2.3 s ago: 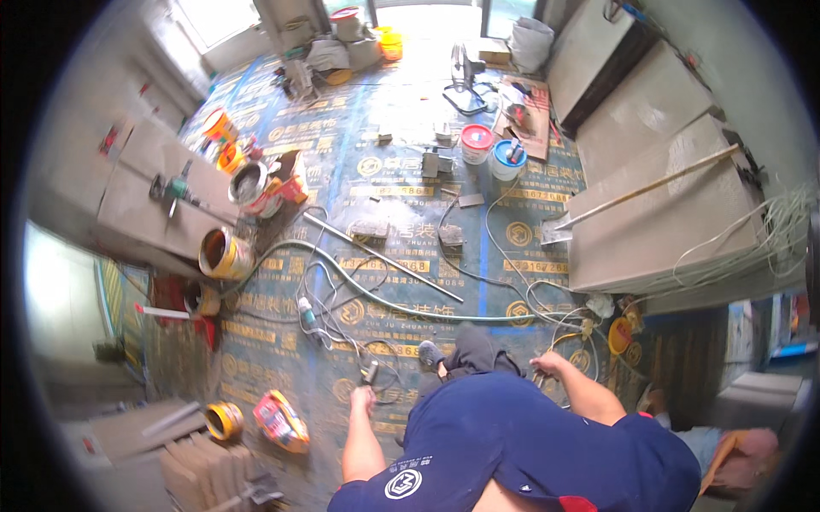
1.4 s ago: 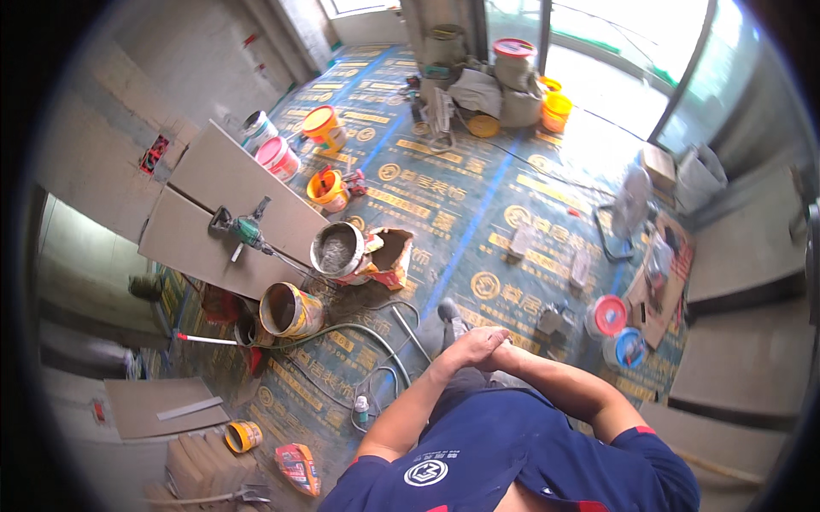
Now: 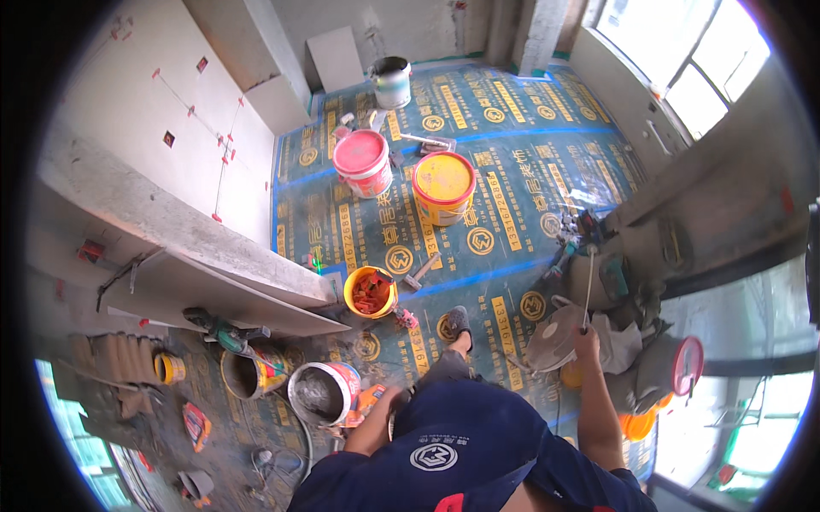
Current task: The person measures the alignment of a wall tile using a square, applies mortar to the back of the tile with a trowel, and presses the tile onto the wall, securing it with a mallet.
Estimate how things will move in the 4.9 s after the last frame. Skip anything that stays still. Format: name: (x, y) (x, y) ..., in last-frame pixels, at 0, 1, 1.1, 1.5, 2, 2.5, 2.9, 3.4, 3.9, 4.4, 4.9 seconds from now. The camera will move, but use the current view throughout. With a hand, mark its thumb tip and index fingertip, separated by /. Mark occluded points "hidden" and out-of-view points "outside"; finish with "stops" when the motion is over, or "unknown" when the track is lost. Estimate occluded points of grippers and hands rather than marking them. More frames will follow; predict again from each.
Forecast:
steel L-shaped try square: (588, 294) (467, 82) (427, 73) (284, 106) (249, 94) (276, 73) (305, 75) stops
left hand: (392, 381)/(397, 378) (396, 272)/(397, 276) (379, 285)/(381, 288) (273, 157)/(286, 165) (259, 89)/(263, 90) (274, 70)/(275, 74) (272, 91)/(273, 94) (287, 92)/(289, 95) stops
right hand: (571, 325)/(578, 329) (466, 92)/(469, 98) (428, 82)/(430, 87) (290, 108)/(295, 113) (279, 97)/(282, 95) (282, 80)/(287, 81) (295, 84)/(297, 87) stops

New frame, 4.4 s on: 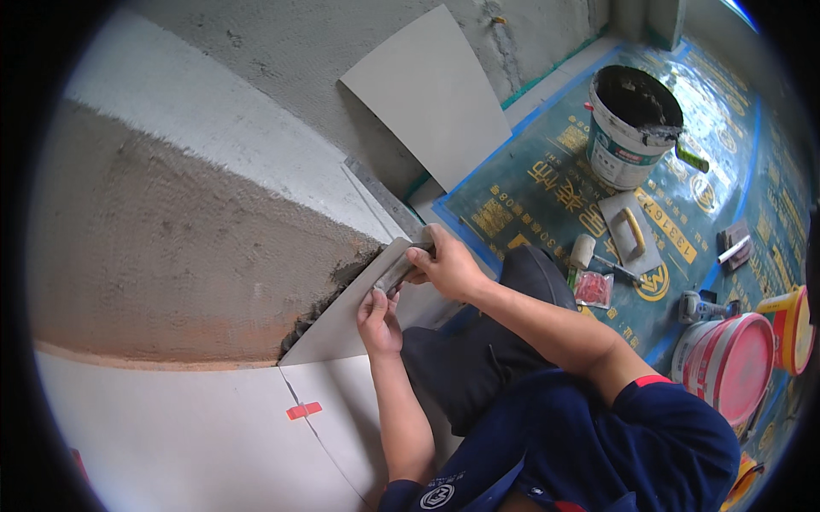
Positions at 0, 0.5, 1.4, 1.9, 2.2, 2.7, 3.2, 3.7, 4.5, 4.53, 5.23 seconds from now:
left hand: (374, 290)/(384, 280) (383, 288)/(386, 273) (442, 332)/(450, 335) (446, 332)/(449, 333) (454, 329)/(456, 331) (452, 331)/(456, 331) (451, 330)/(456, 331) (397, 294)/(405, 298) (380, 287)/(387, 280) stops

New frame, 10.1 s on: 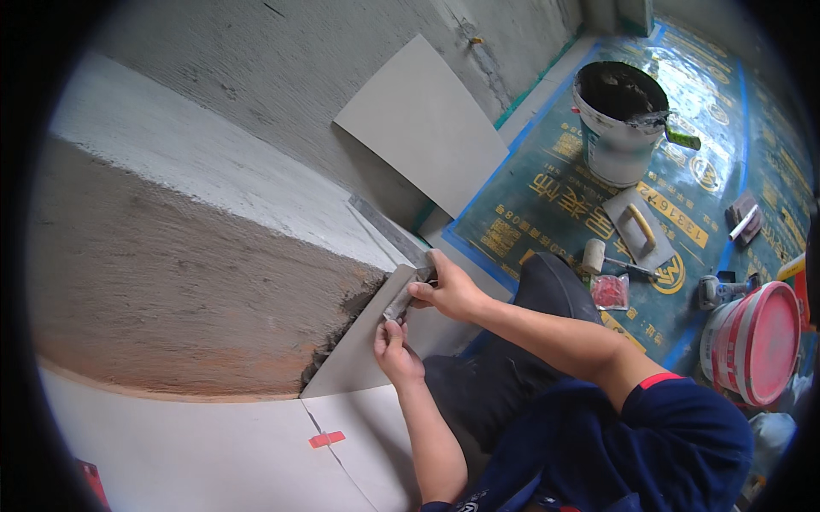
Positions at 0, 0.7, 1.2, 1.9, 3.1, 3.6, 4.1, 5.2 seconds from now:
steel L-shaped try square: (397, 238) (467, 217) (442, 264) (474, 315) (478, 233) (541, 268) (530, 298) (540, 253)
flat-bladed trowel with green handle: (660, 125) (660, 125) (660, 125) (660, 125) (661, 124) (658, 133) (656, 58) (629, 250)
left hand: (389, 322)/(393, 317) (467, 331)/(459, 308) (486, 330)/(488, 331) (529, 354)/(534, 352) (491, 305)/(485, 277) (540, 319)/(545, 306) (536, 346)/(539, 332) (521, 305)/(522, 306)
right hand: (413, 285)/(423, 273) (502, 311)/(504, 285) (518, 331)/(521, 306) (533, 344)/(539, 331) (668, 151)/(669, 130) (670, 167)/(670, 162) (675, 95)/(683, 103) (634, 315)/(636, 312)

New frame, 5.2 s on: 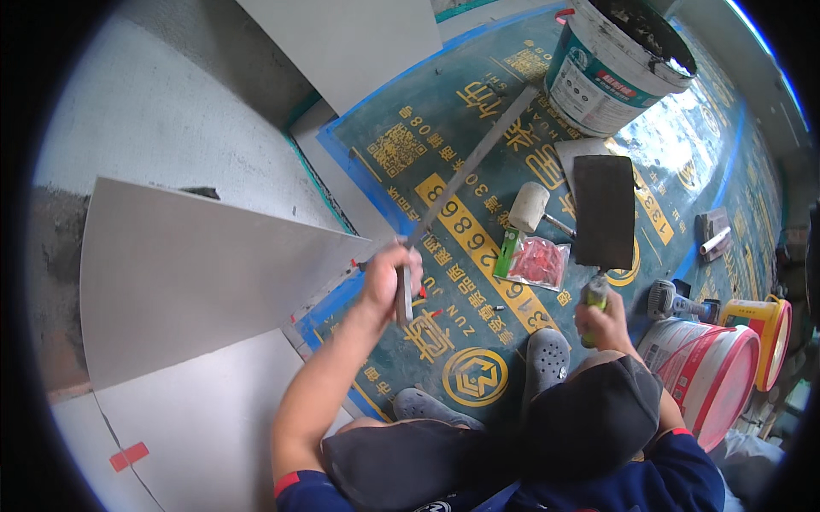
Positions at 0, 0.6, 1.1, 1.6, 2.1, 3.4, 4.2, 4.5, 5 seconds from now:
steel L-shaped try square: (459, 179) (441, 158) (455, 159) (422, 158) (449, 169) (462, 235) (451, 265) (308, 378) (262, 396)
flat-bladed trowel with green handle: (603, 218) (489, 304) (497, 285) (533, 270) (485, 329) (687, 74) stops
left hand: (409, 255)/(411, 257) (395, 208)/(409, 230) (399, 209)/(415, 233) (381, 212)/(402, 235) (383, 214)/(403, 245) (454, 277)/(451, 276) (395, 344)/(355, 313) (371, 403)/(372, 402) (316, 470)/(313, 440)
right hand: (582, 312)/(585, 307) (537, 328)/(531, 308) (539, 320)/(534, 295) (543, 312)/(542, 295) (526, 324)/(525, 308) (485, 309)/(486, 298) (494, 258)/(502, 265) (302, 305)/(328, 333) (255, 317)/(258, 324)

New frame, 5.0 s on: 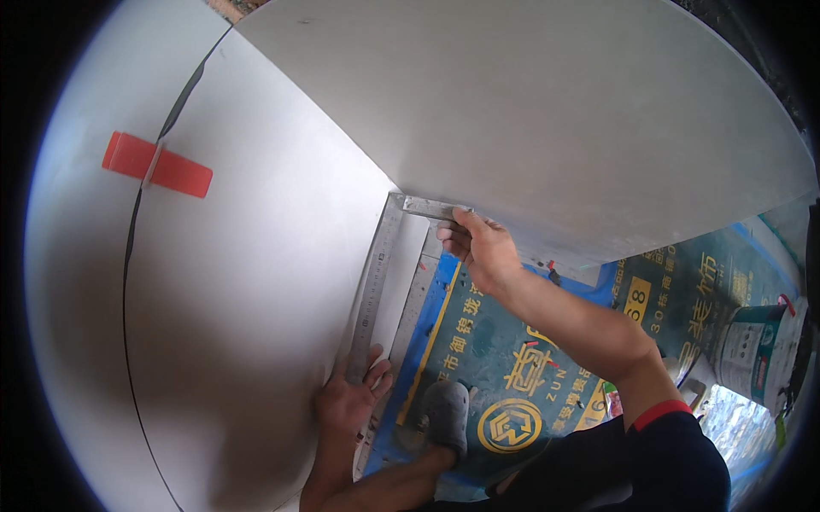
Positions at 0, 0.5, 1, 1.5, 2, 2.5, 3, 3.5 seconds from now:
left hand: (341, 379)/(363, 347) (341, 373)/(350, 352) (338, 374)/(347, 354) (337, 372)/(350, 353) (336, 361)/(344, 347) stops
right hand: (461, 210)/(452, 216) (458, 209)/(447, 213) (450, 211)/(438, 215) (454, 213)/(441, 216) (440, 210)/(432, 214) stops

